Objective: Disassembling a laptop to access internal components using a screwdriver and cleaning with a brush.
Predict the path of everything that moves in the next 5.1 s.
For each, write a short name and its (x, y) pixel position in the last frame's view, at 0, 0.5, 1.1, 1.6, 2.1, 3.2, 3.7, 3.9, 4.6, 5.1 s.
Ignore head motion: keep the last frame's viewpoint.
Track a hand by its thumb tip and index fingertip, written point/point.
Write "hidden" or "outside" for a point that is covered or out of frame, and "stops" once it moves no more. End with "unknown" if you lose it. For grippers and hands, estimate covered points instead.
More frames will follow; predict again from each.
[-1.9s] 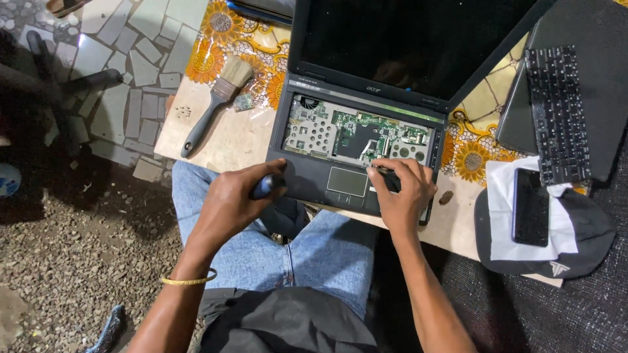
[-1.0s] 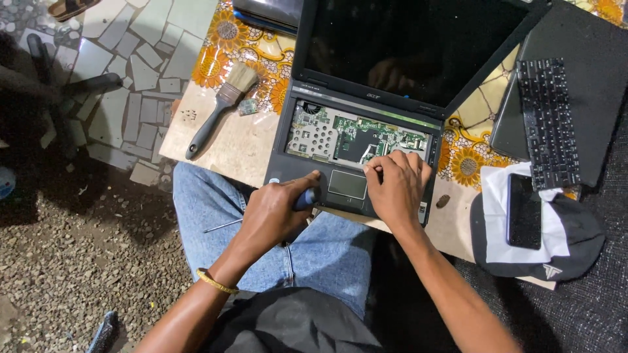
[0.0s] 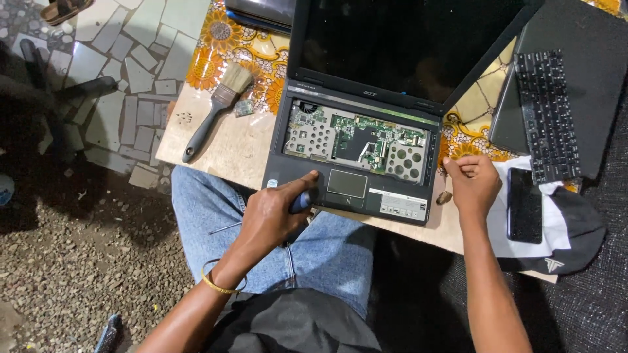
blue-handled screwdriver: (298, 203) (303, 212) (346, 222) (350, 221) (346, 219) (347, 217) (347, 217) (346, 217) (346, 216) (342, 204)
small brown oblong magnet: (444, 197) (444, 197) (444, 197) (444, 197) (444, 197) (446, 198) (453, 192) (460, 192) (474, 197) (474, 197)
left hand: (308, 212)/(316, 186) (307, 214)/(319, 197) (345, 220)/(359, 201) (349, 219)/(361, 198) (346, 220)/(359, 196) (345, 220)/(357, 197) (344, 219)/(357, 197) (345, 219)/(357, 197) (344, 219)/(356, 197) (358, 218)/(366, 191)
right hand: (447, 161)/(459, 164) (405, 181)/(432, 164) (420, 178)/(442, 167) (416, 188)/(432, 171) (464, 213)/(470, 208) (450, 197)/(448, 193) (463, 192)/(459, 193) (472, 196)/(469, 197) (482, 184)/(497, 176) (392, 164)/(394, 158)

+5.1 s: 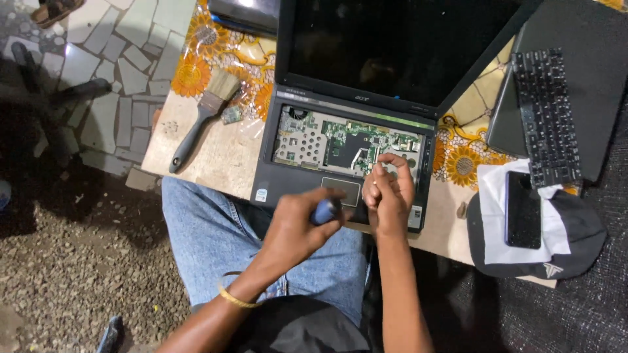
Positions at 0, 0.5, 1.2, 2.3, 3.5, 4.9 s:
blue-handled screwdriver: (325, 211) (322, 193) (353, 155) (380, 168) (371, 169) (370, 153)
left hand: (342, 225)/(350, 197) (300, 194)/(361, 199) (336, 137)/(386, 153) (381, 162)/(416, 169) (365, 159)/(403, 173) (364, 133)/(395, 150)
right hand: (380, 166)/(382, 159) (378, 169)/(379, 159) (372, 178)/(381, 156) (376, 174)/(380, 155) (379, 179)/(385, 156) (431, 166)/(406, 174)

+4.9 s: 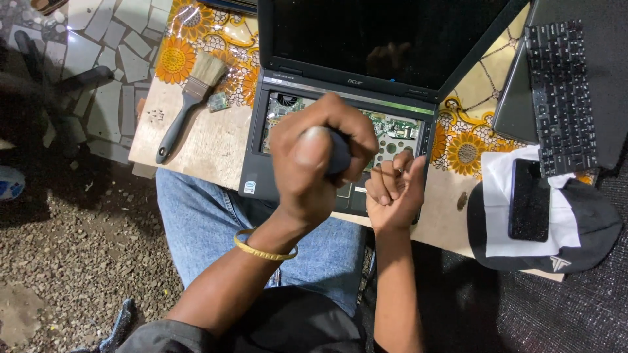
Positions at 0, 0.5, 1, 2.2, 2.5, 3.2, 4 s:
blue-handled screwdriver: (336, 153) (354, 126) (355, 127) (398, 153) (396, 151) hidden hidden
left hand: (321, 132)/(369, 148) (369, 115)/(392, 139) (373, 118)/(393, 139) (416, 165)/(434, 132) (423, 191)/(424, 126) (414, 157)/(434, 131) (448, 164)/(469, 103)
right hand: (425, 162)/(400, 170) (430, 156)/(400, 164) (427, 155)/(400, 164) (377, 169)/(375, 153) (406, 169)/(384, 146) (382, 166)/(390, 135) (379, 150)/(378, 110)

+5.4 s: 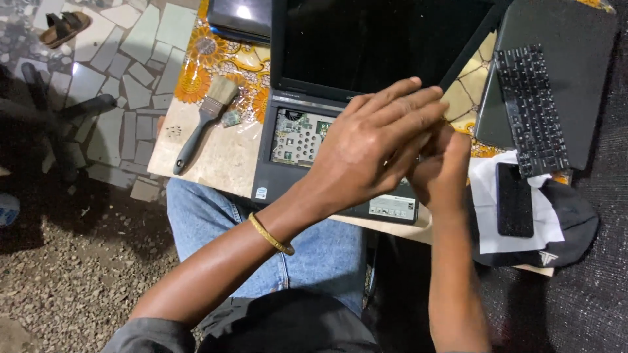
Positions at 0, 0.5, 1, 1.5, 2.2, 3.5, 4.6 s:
blue-handled screwdriver: hidden hidden (354, 111) (302, 185) (307, 189) (311, 193) (344, 131)
left hand: (421, 139)/(443, 102) (414, 140)/(428, 99) (384, 114)/(374, 56) (320, 195)/(315, 168) (318, 198)/(315, 174) (322, 199)/(316, 182) (346, 97)/(356, 120)
right hand: (414, 153)/(410, 142) (374, 160)/(391, 129) (412, 174)/(425, 163) (415, 207)/(427, 198) (413, 205)/(429, 193) (360, 168)/(361, 165) (361, 170)/(365, 167)

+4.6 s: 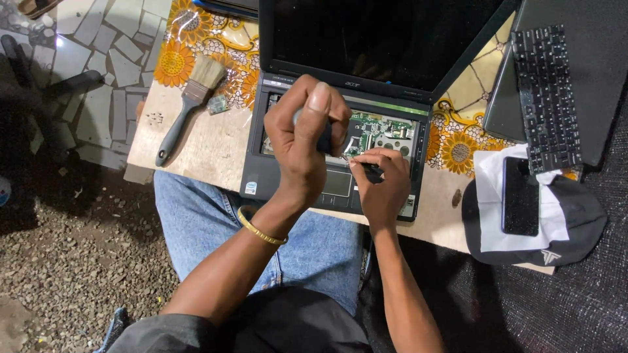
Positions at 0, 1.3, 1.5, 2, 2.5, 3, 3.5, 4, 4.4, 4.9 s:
blue-handled screwdriver: (323, 134) (210, 147) (211, 148) (214, 152) (253, 133) (318, 125) (325, 129) (363, 106) hidden hidden
left hand: (322, 96)/(337, 120) (170, 114)/(220, 127) (174, 116)/(222, 128) (180, 120)/(227, 133) (222, 95)/(272, 114) (340, 103)/(357, 127) (348, 110)/(365, 133) (396, 121)/(412, 92) (414, 182)/(463, 155) (408, 162)/(431, 126)
right hand: (352, 164)/(357, 161) (362, 165)/(361, 158) (358, 164)/(359, 155) (349, 156)/(360, 157) (354, 155)/(358, 157) (350, 161)/(359, 158) (352, 163)/(360, 160) (363, 161)/(367, 155) (386, 163)/(381, 152) (391, 181)/(385, 146)

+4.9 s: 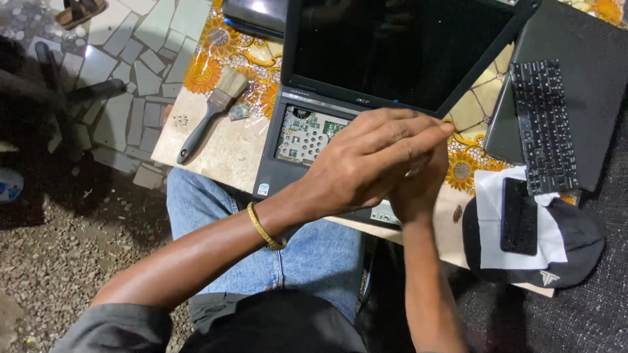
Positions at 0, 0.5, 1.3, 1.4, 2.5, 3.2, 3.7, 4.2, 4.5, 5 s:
blue-handled screwdriver: hidden hidden hidden (417, 134) (425, 124) hidden hidden (423, 126) (444, 172) hidden
left hand: (420, 165)/(444, 132) (423, 152)/(441, 122) (416, 150)/(438, 112) (431, 148)/(437, 112) (444, 150)/(452, 139) (424, 177)/(455, 156) (432, 165)/(458, 140) (425, 151)/(452, 122) (422, 185)/(437, 141) (436, 157)/(455, 117)
right hand: (401, 187)/(397, 154) (390, 185)/(392, 162) (397, 157)/(400, 138) (399, 139)/(399, 132) (423, 121)/(425, 130) (404, 151)/(408, 132) (403, 170)/(410, 148) (398, 186)/(407, 156) (424, 167)/(439, 165) (405, 171)/(414, 164)

